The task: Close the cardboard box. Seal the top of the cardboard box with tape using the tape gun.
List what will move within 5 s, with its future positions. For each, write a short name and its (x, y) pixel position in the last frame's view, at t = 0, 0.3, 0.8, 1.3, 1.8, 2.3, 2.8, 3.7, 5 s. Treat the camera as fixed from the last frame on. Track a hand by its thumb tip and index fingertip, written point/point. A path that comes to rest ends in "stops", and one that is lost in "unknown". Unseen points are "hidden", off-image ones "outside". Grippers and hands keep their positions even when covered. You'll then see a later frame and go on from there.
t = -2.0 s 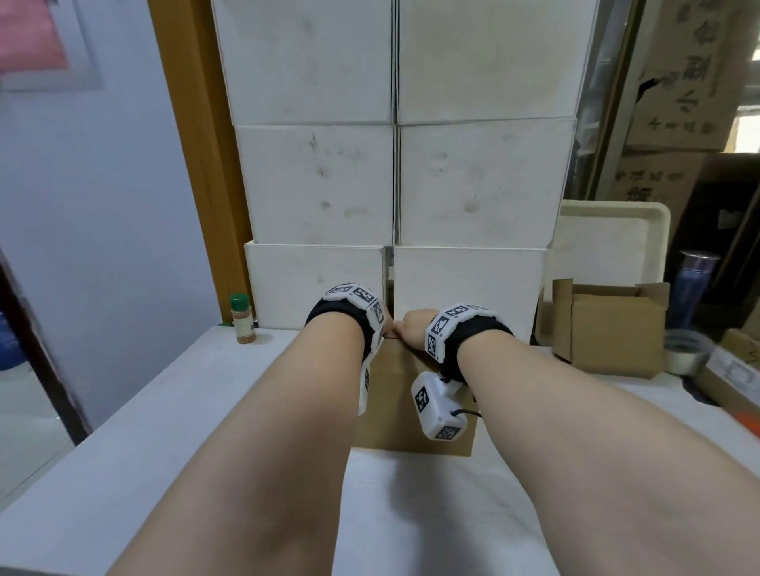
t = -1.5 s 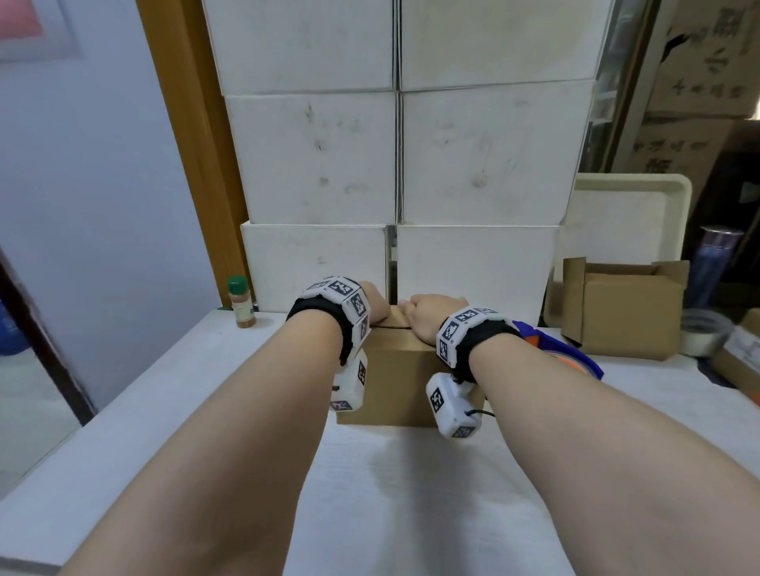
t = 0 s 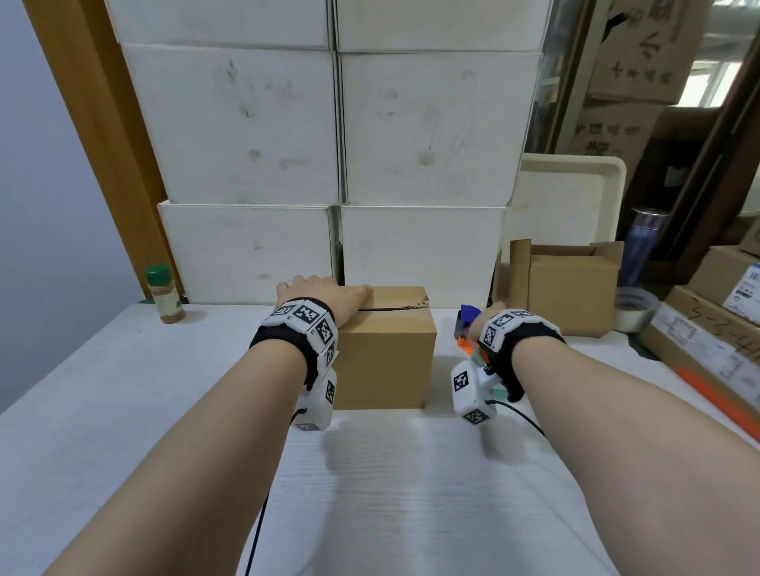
brown cardboard box: (368, 349) (368, 348) (367, 349) (365, 348) (365, 353) (363, 354) (344, 350) stops
blue and orange tape gun: (471, 335) (477, 344) (463, 337) (450, 218) (360, 244) (362, 267) stops
left hand: (364, 291)/(336, 302) (364, 291)/(336, 302) (364, 290)/(335, 302) (364, 288)/(335, 301) (347, 288)/(334, 301) (342, 289)/(341, 295) (304, 276)/(315, 287) (295, 284)/(300, 291) (307, 280)/(309, 286)
right hand: (464, 342)/(473, 337) (482, 347)/(485, 349) (492, 357)/(489, 350) (458, 216)/(465, 208) (380, 238)/(361, 220) (377, 261)/(363, 242) (375, 262)/(361, 245) (374, 261)/(357, 246) (377, 262)/(361, 242)

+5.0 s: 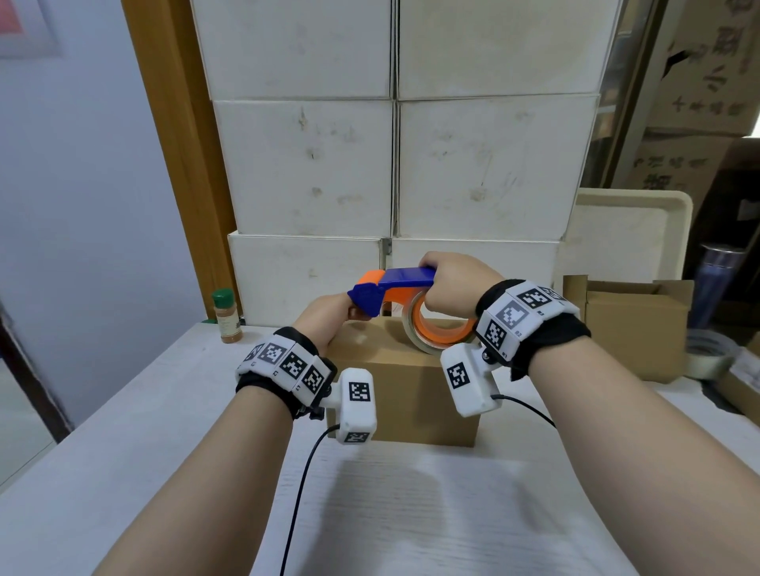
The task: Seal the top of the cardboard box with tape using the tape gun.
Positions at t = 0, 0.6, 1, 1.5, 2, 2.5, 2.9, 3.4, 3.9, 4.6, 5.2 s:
brown cardboard box: (405, 381) (405, 381) (405, 381) (405, 381) (409, 389) (409, 389) (409, 389) (412, 388) (415, 388) (418, 388) (422, 390)
blue and orange tape gun: (416, 304) (401, 304) (399, 304) (397, 309) (394, 311) (392, 312) (391, 311) (391, 312) (391, 312) (404, 312) (421, 315)
left hand: (361, 310)/(364, 317) (322, 302)/(327, 307) (315, 318)/(324, 322) (330, 347)/(331, 353) (331, 346)/(342, 356) (338, 363)/(343, 392) (348, 329)/(362, 340) (343, 317)/(371, 336) (350, 336)/(358, 345) (363, 331)/(361, 345) (359, 324)/(368, 321)
right hand: (430, 296)/(415, 276) (426, 289)/(403, 277) (424, 289)/(394, 275) (414, 293)/(387, 284) (411, 294)/(386, 287) (406, 296)/(382, 286) (407, 295)/(383, 287) (407, 295)/(383, 287) (407, 297)/(383, 287) (424, 293)/(397, 289) (443, 295)/(412, 285)

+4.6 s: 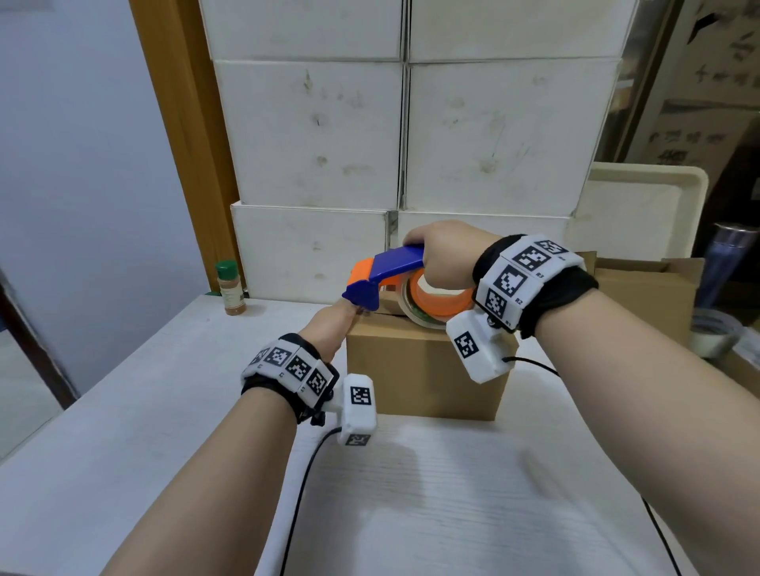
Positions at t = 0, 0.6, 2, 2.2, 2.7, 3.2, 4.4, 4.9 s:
brown cardboard box: (426, 356) (430, 359) (434, 358) (438, 359) (438, 358) (403, 355) (403, 358) (380, 355)
blue and orange tape gun: (412, 284) (429, 287) (429, 286) (433, 287) (464, 289) (426, 288) (430, 290) (407, 285)
left hand: (370, 303)/(366, 317) (365, 297)/(373, 294) (377, 296)/(371, 324) (380, 297)/(373, 324) (382, 285)/(365, 325) (343, 288)/(334, 323) (349, 296)/(350, 299) (329, 291)/(325, 293)
right hand: (432, 264)/(405, 260) (452, 267)/(421, 257) (456, 268)/(425, 257) (459, 270)/(427, 254) (487, 268)/(456, 262) (448, 272)/(422, 262) (455, 269)/(425, 260) (432, 268)/(405, 259)

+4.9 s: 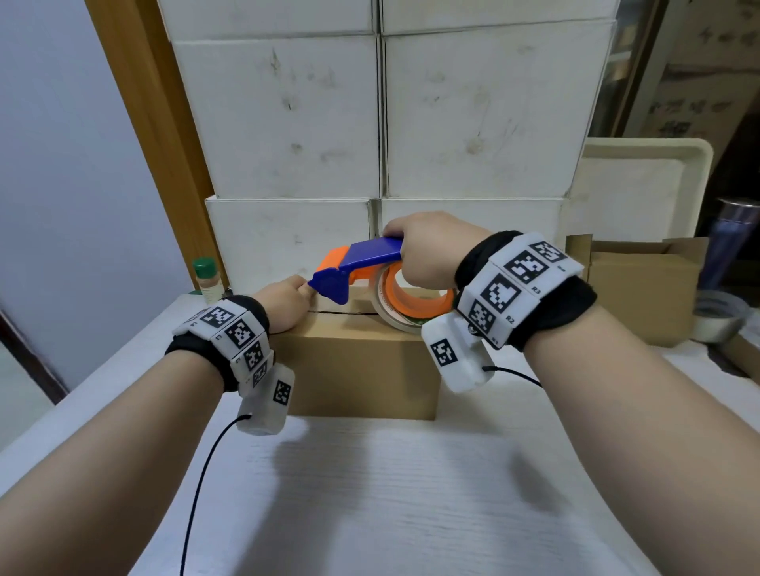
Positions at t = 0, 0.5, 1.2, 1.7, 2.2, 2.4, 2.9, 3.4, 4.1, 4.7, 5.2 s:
brown cardboard box: (356, 355) (350, 353) (353, 355) (352, 357) (354, 358) (343, 355) (330, 356) stops
blue and orange tape gun: (385, 279) (373, 277) (374, 281) (384, 283) (388, 283) (376, 282) (360, 280) (359, 280) (398, 283) stops
left hand: (307, 287)/(305, 289) (306, 288)/(314, 290) (319, 296)/(319, 295) (313, 295)/(315, 303) (310, 292)/(317, 297) (301, 292)/(307, 297) (296, 289)/(299, 293) (305, 296)/(302, 300) (304, 283)/(307, 283) (303, 280)/(305, 283) (320, 276)/(311, 277)
right hand: (410, 260)/(382, 251) (396, 257)/(373, 247) (396, 261)/(373, 253) (414, 258)/(387, 254) (416, 261)/(389, 257) (402, 259)/(382, 257) (379, 261)/(368, 259) (380, 260)/(369, 257) (421, 262)/(392, 258) (420, 266)/(395, 257) (423, 267)/(398, 260)

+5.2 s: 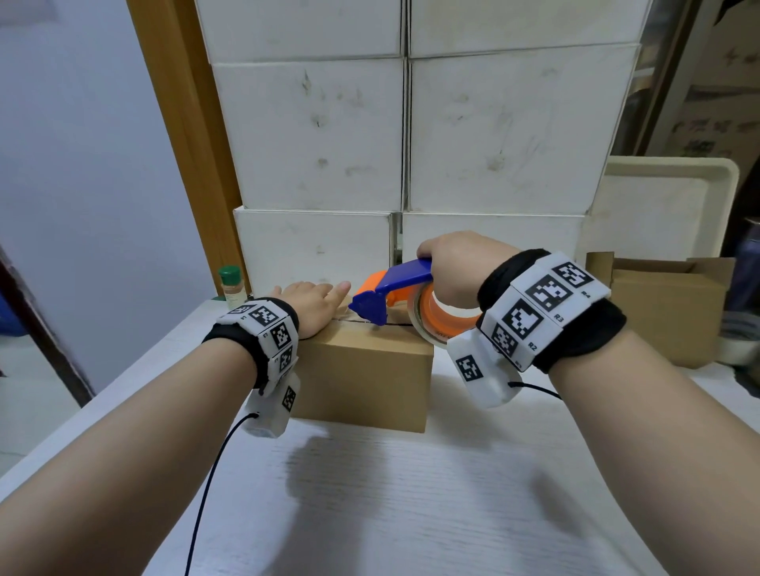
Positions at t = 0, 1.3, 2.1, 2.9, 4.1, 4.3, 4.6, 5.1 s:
brown cardboard box: (351, 365) (332, 357) (323, 357) (321, 357) (321, 354) (310, 350) stops
blue and orange tape gun: (420, 298) (416, 300) (448, 309) (449, 315) (445, 320) (444, 320) (439, 321) (446, 323)
left hand: (342, 287)/(333, 287) (326, 294)/(319, 276) (337, 297)/(311, 278) (341, 299)/(311, 277) (374, 300)/(344, 281) (368, 304)/(336, 280) stops
right hand: (446, 281)/(421, 274) (445, 277)/(420, 273) (475, 293)/(445, 278) (473, 303)/(444, 284) (473, 311)/(443, 291) (471, 306)/(440, 289) (471, 310)/(436, 293) (481, 310)/(445, 291)

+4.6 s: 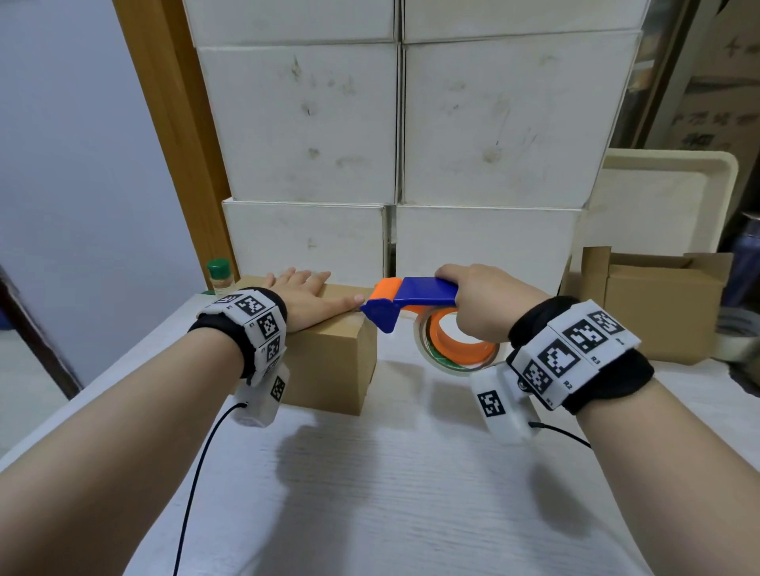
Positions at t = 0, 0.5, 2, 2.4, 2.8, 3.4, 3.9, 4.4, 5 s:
brown cardboard box: (296, 346) (295, 344) (271, 337) (271, 337) (271, 337) (268, 337) (271, 339) (314, 345) (359, 349)
blue and orange tape gun: (432, 317) (439, 319) (458, 324) (413, 336) (383, 329) (419, 346) (439, 356) (442, 356) (455, 358)
left hand: (359, 301)/(326, 274) (357, 300)/(325, 274) (362, 280)/(339, 284) (356, 283)/(335, 281) (360, 283)/(337, 282) (355, 295)/(335, 280) (352, 307)/(339, 284) (414, 304)/(385, 288) (365, 254)/(367, 239)
right hand: (465, 306)/(429, 287) (475, 306)/(438, 286) (478, 306)/(449, 288) (429, 320)/(417, 308) (373, 297)/(373, 291) (443, 331)/(448, 339) (456, 363)/(461, 365) (445, 355)/(466, 358) (447, 307)/(449, 290)

